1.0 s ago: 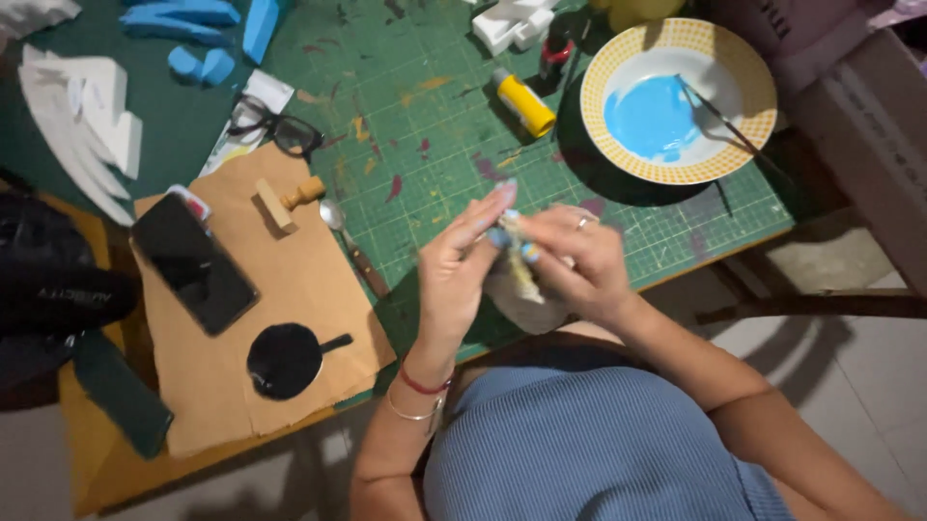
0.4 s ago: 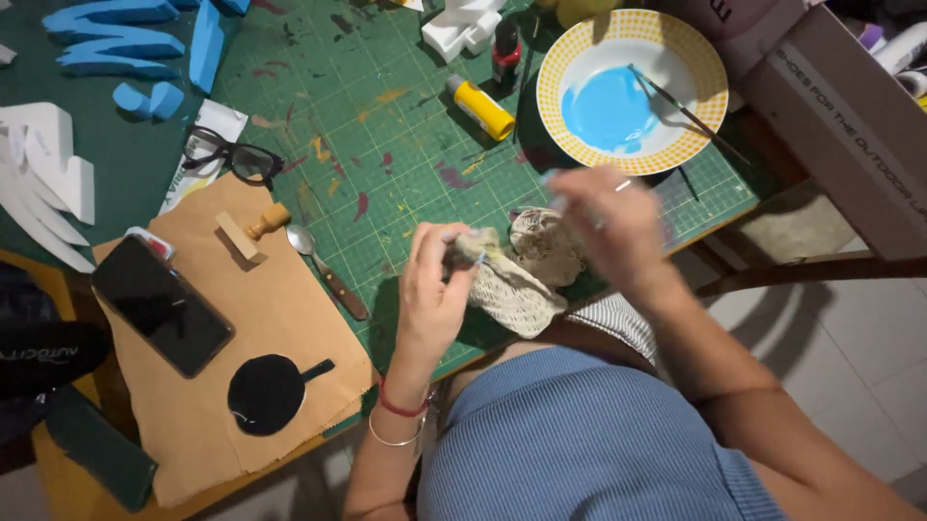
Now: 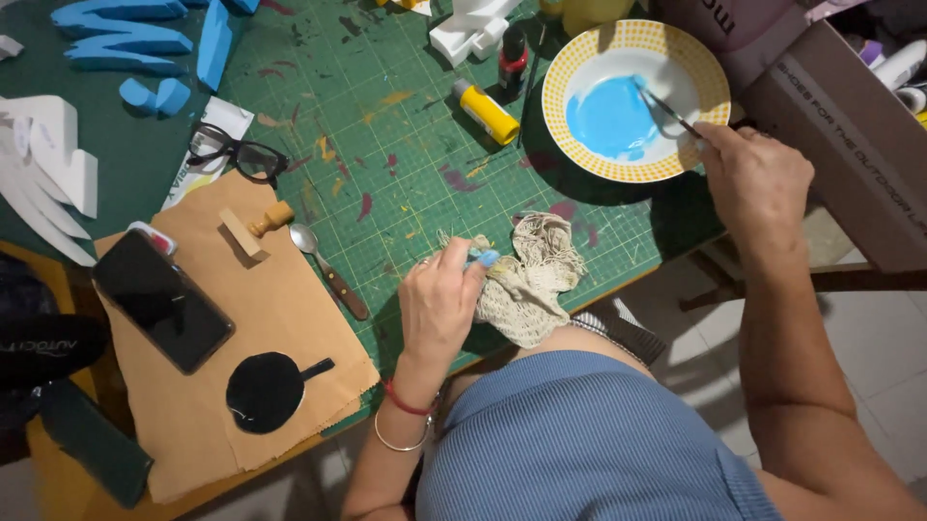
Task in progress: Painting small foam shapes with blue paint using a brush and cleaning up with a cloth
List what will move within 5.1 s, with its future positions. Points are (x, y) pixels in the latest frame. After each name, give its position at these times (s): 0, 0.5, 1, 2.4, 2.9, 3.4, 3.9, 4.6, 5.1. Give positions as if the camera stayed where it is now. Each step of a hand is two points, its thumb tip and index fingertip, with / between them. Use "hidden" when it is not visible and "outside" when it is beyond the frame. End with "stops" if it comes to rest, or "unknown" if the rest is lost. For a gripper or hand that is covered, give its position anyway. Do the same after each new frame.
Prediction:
beige knitted cloth: (526, 282) (528, 280) (524, 277) (514, 271) (504, 266) (506, 269) (511, 265) (503, 269) (509, 263)
left hand: (487, 263)/(469, 263) (484, 273)/(474, 266) (479, 278)/(477, 256) (474, 288)/(490, 273) (501, 293)/(504, 285) (484, 282)/(494, 252) (484, 283)/(491, 263) (478, 278)/(491, 263) (496, 281)/(497, 272)
right hand: (707, 139)/(701, 126) (729, 28)/(718, 26) (731, 1)/outside (560, 257)/(556, 249) (521, 292)/(528, 270) (524, 271)/(498, 261) (513, 275)/(503, 269) (524, 277)/(510, 281) (529, 273)/(520, 274)

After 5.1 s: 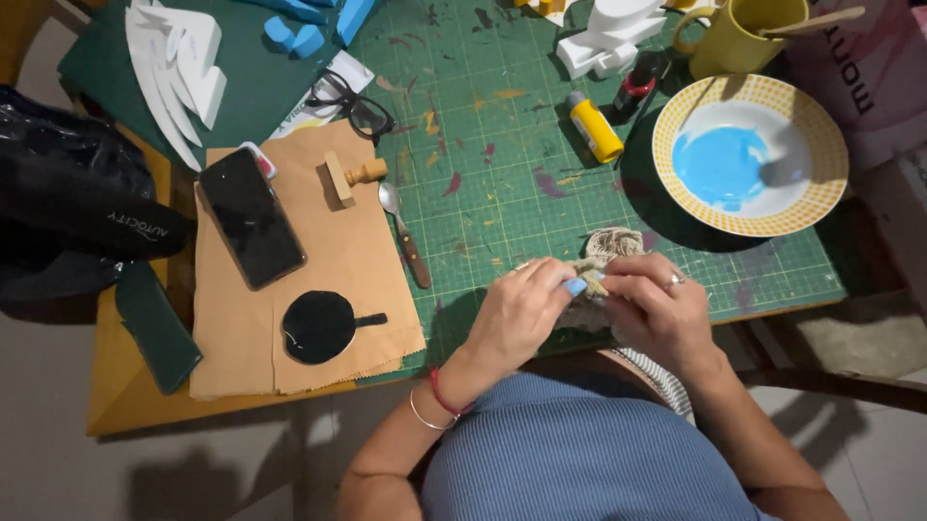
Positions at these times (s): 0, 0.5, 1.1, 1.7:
beige knitted cloth: (601, 271) (619, 274) (633, 313) (633, 313)
left hand: (575, 287)/(578, 279) (551, 307)/(574, 277) (393, 247)/(381, 191) (499, 304)/(481, 190)
right hand: (609, 288)/(601, 286) (661, 270)/(637, 237) (669, 195)/(607, 157) (551, 260)/(533, 187)

